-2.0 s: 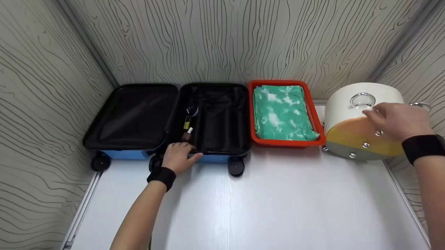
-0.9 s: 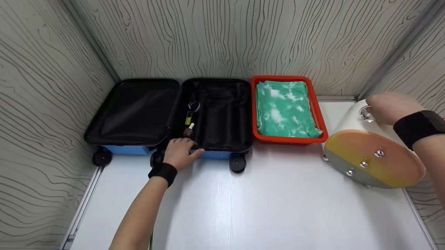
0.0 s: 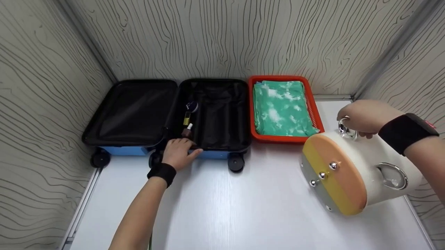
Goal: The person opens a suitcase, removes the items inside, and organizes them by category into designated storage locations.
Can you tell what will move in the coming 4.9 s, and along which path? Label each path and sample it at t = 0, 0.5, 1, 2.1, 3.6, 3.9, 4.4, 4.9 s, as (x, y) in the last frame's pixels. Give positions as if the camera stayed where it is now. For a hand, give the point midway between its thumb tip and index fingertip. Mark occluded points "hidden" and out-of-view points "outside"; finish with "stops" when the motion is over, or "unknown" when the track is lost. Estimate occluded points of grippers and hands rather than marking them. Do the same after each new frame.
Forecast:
white oval drawer organizer with colored drawers: (358, 170) (333, 173) (328, 170) (326, 171) stops
left hand: (204, 153) (204, 153) (203, 153) (204, 152) (298, 166) (292, 165) (270, 165) (266, 165)
right hand: (348, 131) (322, 133) (318, 132) (345, 162) (337, 166) (339, 165) stops

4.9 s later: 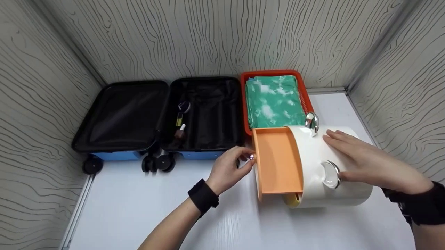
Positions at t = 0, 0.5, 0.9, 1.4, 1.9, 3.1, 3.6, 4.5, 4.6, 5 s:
reddish-brown nail polish bottle with white cap: (180, 132) (180, 132) hidden hidden hidden (244, 109) (280, 149) (283, 161) (283, 160) (279, 162)
left hand: (260, 163) (237, 150) (200, 133) (191, 140) (191, 143) (248, 124) (278, 159) (284, 165) (284, 165) (278, 147)

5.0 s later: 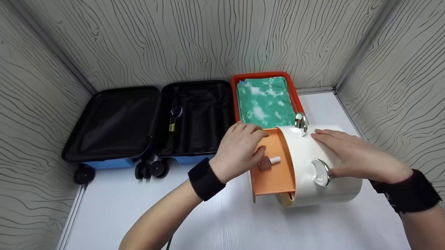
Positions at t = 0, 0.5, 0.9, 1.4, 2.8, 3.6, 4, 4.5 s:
left hand: (270, 148) (245, 160) (252, 167) (265, 163) (279, 165) (281, 173) (281, 174) (267, 174)

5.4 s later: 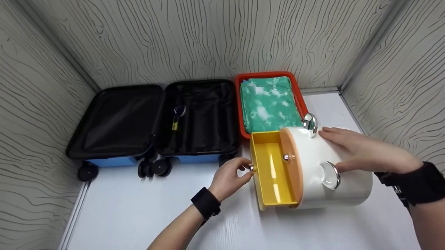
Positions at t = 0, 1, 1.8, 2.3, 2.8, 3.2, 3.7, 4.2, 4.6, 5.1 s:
gold rectangular lipstick: (175, 124) (175, 124) (175, 124) (175, 124) (177, 125) hidden hidden hidden (220, 118) (269, 146)
left hand: (257, 174) (196, 132) (190, 138) (187, 136) (193, 144) (187, 143) unknown

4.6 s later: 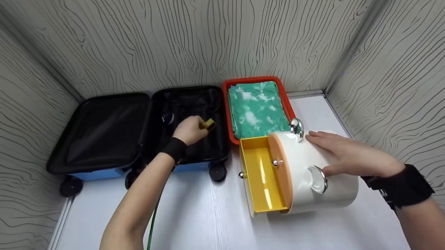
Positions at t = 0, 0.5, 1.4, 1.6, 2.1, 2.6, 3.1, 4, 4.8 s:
gold rectangular lipstick: (209, 125) (258, 152) (269, 173) (269, 174) (264, 175) (264, 175) (264, 175) hidden hidden
left hand: (211, 137) (255, 161) (266, 176) (265, 176) (267, 174) (245, 175) (248, 182) (267, 181) (273, 182)

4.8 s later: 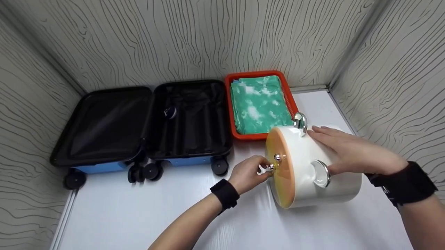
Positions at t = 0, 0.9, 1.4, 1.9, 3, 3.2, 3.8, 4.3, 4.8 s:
left hand: (275, 177) (275, 180) (272, 181) (265, 181) (242, 182) (235, 169) (193, 134) (184, 128) (185, 126)

